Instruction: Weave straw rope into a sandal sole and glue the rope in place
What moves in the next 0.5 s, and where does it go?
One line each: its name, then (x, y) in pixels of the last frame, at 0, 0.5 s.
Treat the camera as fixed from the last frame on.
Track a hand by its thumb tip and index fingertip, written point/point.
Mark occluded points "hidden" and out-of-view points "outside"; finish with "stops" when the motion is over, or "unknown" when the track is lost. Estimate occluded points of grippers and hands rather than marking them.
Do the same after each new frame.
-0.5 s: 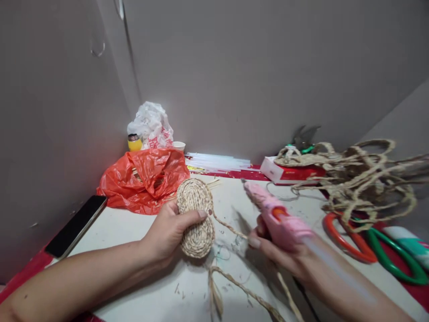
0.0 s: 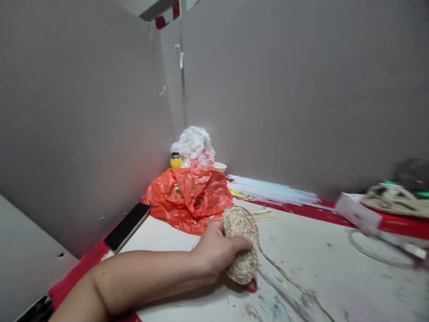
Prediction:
pink hot glue gun: (367, 311) outside
loose straw rope strand: (295, 286) outside
left hand: (251, 245)/(248, 233) (253, 234)/(257, 241)

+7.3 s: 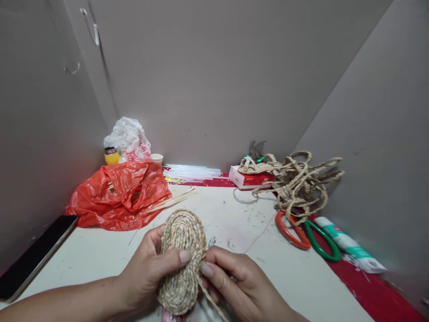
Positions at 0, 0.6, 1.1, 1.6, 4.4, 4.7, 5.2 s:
woven straw sandal sole: (182, 261) (183, 259) (183, 260) (184, 261) (178, 310) outside (195, 290)
loose straw rope strand: (212, 301) (215, 300) (217, 297) (217, 298) hidden hidden outside
left hand: (191, 253)/(192, 246) (192, 251)/(191, 244) (197, 258)/(191, 246) (198, 256)/(190, 248) outside outside/(212, 316) (210, 295)/(212, 275)
right hand: (201, 262)/(211, 292) (201, 259)/(207, 280) (200, 262)/(204, 268) (204, 258)/(204, 269) (188, 272)/(179, 242) outside/(185, 283) (219, 311)/(205, 264)

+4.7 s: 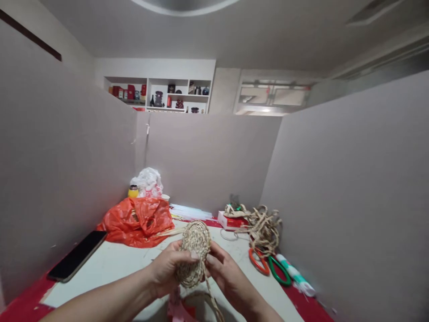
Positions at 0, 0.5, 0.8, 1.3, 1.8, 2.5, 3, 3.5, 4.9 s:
loose straw rope strand: (213, 300) (219, 300) (217, 296) (219, 296) (219, 295) (221, 293) (220, 296) (220, 293) (220, 292)
left hand: (201, 258)/(204, 249) (203, 253)/(205, 252) (204, 256)/(206, 254) (204, 255)/(207, 255) (205, 256)/(205, 258) (204, 256)/(204, 259) (200, 255)/(203, 259) (204, 253)/(204, 258) (202, 254)/(200, 256)
right hand: (204, 254)/(194, 237) (207, 263)/(202, 247) (205, 261)/(202, 248) (207, 261)/(210, 261) (205, 261)/(207, 262) (204, 259)/(206, 261) (206, 259)/(206, 261) (206, 258)/(206, 261) (204, 260)/(206, 265)

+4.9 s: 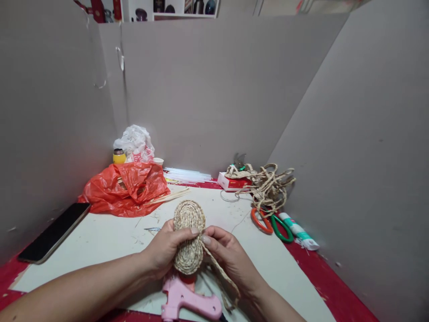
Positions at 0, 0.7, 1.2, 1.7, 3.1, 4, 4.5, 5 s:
woven straw sandal sole: (189, 237) (195, 228) (218, 208) (228, 204) (171, 194) (182, 210) (187, 215) (190, 223)
loose straw rope strand: (225, 275) (210, 250) (234, 275) (229, 277) (202, 244) (201, 241) (201, 249) (204, 260)
small red-handled scissors: (153, 230) (153, 230) (153, 230) (168, 232) (169, 235) (169, 235) hidden hidden
left hand: (201, 231)/(198, 231) (207, 234)/(202, 237) (188, 208)/(186, 200) (174, 198)/(173, 210) (177, 202)/(179, 185) (180, 203)/(187, 203) (182, 208)/(198, 213) (183, 213)/(205, 225)
right hand: (204, 238)/(205, 240) (200, 253)/(185, 250) (217, 216)/(212, 221) (223, 218)/(218, 224) (207, 249)/(196, 242) (218, 258)/(202, 240) (221, 267)/(205, 249) (213, 267)/(207, 264)

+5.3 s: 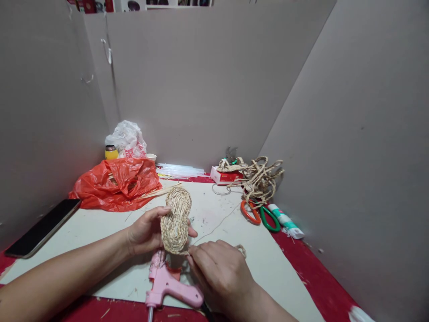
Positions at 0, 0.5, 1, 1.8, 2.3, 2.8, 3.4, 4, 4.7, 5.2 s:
woven straw sandal sole: (176, 220) (177, 227) (177, 217) (176, 211) (175, 213) (178, 219) (177, 218) (176, 226) (176, 231) (178, 234)
loose straw rope strand: (186, 254) (206, 236) (176, 262) (176, 257) (184, 251) (189, 253) (188, 253) (199, 252) (197, 250) (196, 243)
left hand: (169, 210)/(190, 223) (173, 215)/(191, 233) (170, 210)/(188, 220) (172, 211)/(183, 208) (173, 210)/(183, 213) (170, 212)/(188, 220) (168, 211)/(187, 218) (168, 213)/(189, 227) (169, 216)/(190, 237) (173, 222)/(192, 237)
right hand: (192, 256)/(191, 263) (188, 257)/(195, 266) (185, 265)/(180, 265) (179, 265)/(176, 278) (188, 258)/(184, 264) (189, 256)/(188, 265) (188, 257)/(187, 267) (187, 264)/(186, 261) (194, 253)/(198, 250) (194, 251)/(199, 248)

